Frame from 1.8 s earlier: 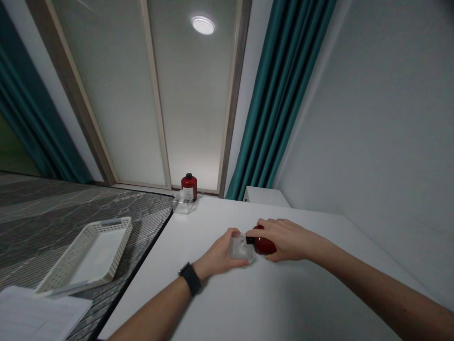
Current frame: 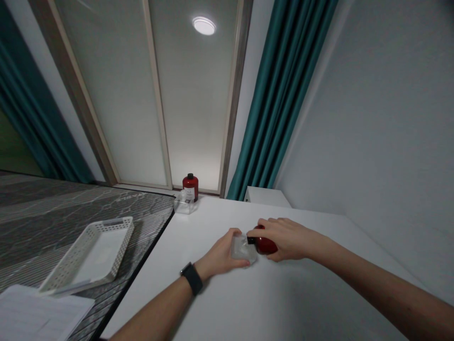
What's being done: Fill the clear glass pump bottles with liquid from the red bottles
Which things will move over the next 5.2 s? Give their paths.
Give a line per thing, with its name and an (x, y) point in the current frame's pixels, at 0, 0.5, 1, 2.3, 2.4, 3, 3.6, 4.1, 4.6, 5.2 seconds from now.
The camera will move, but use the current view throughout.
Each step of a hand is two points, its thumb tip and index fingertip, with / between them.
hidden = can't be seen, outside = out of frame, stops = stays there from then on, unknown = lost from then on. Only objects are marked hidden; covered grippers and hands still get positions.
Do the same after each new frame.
left hand: (248, 265)/(243, 237) (248, 266)/(243, 237) (248, 265)/(243, 237) (248, 266)/(243, 237) (248, 265)/(243, 237) (248, 265)/(243, 238) (245, 264)/(241, 238) (243, 261)/(239, 236) (242, 262)/(240, 231) (239, 257)/(239, 238)
right hand: (270, 255)/(249, 238) (269, 254)/(248, 239) (269, 253)/(248, 238) (269, 253)/(248, 239) (269, 253)/(248, 239) (269, 254)/(248, 239) (264, 256)/(246, 236) (259, 253)/(252, 225) (260, 245)/(264, 221) (268, 246)/(276, 223)

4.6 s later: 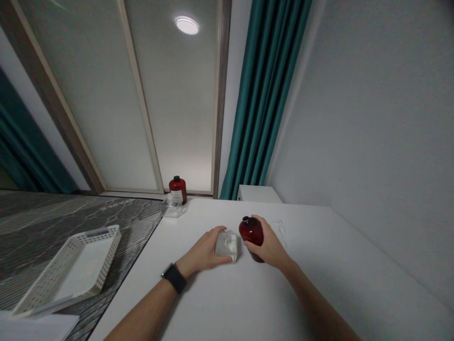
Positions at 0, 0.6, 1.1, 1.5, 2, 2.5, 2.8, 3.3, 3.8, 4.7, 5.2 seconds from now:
red refill bottle: (253, 236) (256, 241) (255, 239) (250, 235) (244, 221) (242, 219) (243, 219) (244, 220) (239, 215) stops
left hand: (230, 260)/(227, 230) (226, 256)/(227, 237) (226, 255)/(225, 236) (226, 255)/(224, 236) (225, 255)/(224, 235) (226, 254)/(225, 236) (226, 254)/(225, 235) (219, 249)/(220, 233) (218, 250)/(220, 234) (220, 244)/(220, 228) (224, 245)/(224, 233)
right hand: (247, 242)/(251, 218) (255, 242)/(261, 219) (254, 239)/(260, 219) (249, 239)/(255, 217) (239, 221)/(248, 205) (242, 219)/(245, 204) (244, 220)/(247, 204) (249, 219)/(250, 206) (241, 214)/(247, 203) (249, 224)/(251, 216) (245, 231)/(241, 228)

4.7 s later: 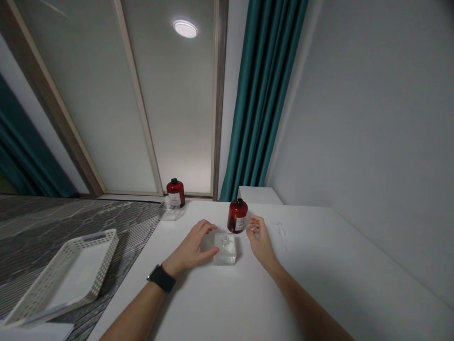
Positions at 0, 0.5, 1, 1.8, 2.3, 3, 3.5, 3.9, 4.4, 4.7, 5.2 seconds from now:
white pump head with tube: (281, 229) (281, 229) (281, 229) (281, 223) (273, 227) (254, 234) (238, 218) (238, 220) (239, 221) (237, 222) (229, 229)
left hand: (217, 248)/(218, 231) (221, 249)/(222, 236) (218, 242)/(222, 235) (218, 240)/(222, 236) (218, 240)/(222, 236) (219, 247)/(223, 237) (215, 233)/(218, 235) (221, 237)/(220, 238) (218, 237)/(220, 237) stops
right hand: (247, 227)/(249, 218) (244, 234)/(239, 231) (279, 224)/(276, 215) (276, 225)/(275, 217) (268, 222)/(266, 214) (250, 228)/(250, 220) (240, 215)/(244, 205) (244, 217)/(249, 208) (240, 223)/(244, 210) (237, 223)/(238, 210) (230, 236)/(227, 221)

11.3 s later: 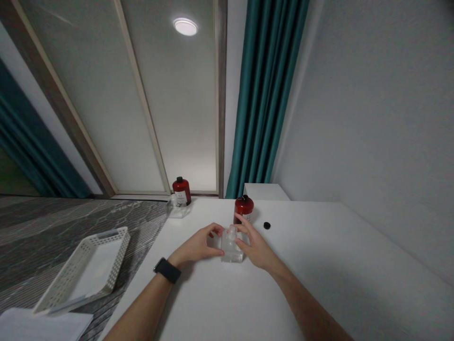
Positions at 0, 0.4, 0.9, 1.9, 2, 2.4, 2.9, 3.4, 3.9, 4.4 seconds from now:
clear square glass bottle: (232, 247) (233, 247) (233, 246) (232, 245) (231, 245) (232, 245) (232, 244) (235, 241) (276, 243) (307, 232)
white pump head with tube: (232, 233) (233, 233) (232, 232) (233, 231) (233, 231) (234, 232) (234, 231) (239, 228) (281, 231) (312, 221)
left hand: (223, 254)/(225, 235) (225, 253)/(224, 235) (227, 254)/(223, 236) (224, 251)/(225, 234) (224, 251)/(226, 234) (227, 252)/(226, 234) (226, 251)/(225, 234) (230, 245)/(228, 228) (258, 256)/(263, 240) (294, 238)/(295, 226)
right hand: (234, 240)/(233, 215) (233, 240)/(233, 217) (232, 240)/(235, 217) (234, 240)/(234, 219) (234, 239)/(232, 227) (233, 237)/(228, 232) (232, 239)/(230, 230) (237, 248)/(234, 225) (282, 250)/(275, 228) (311, 237)/(305, 221)

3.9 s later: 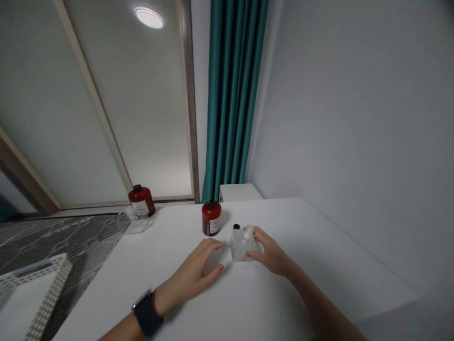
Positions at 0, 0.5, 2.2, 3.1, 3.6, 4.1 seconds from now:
clear square glass bottle: (243, 246) (274, 229) (263, 200) stops
white pump head with tube: (248, 233) (278, 217) (265, 191) stops
left hand: (222, 265)/(228, 247) (260, 238)/(261, 226) (257, 211)/(255, 198) stops
right hand: (248, 253)/(242, 231) (275, 234)/(270, 220) (270, 217)/(270, 201) stops

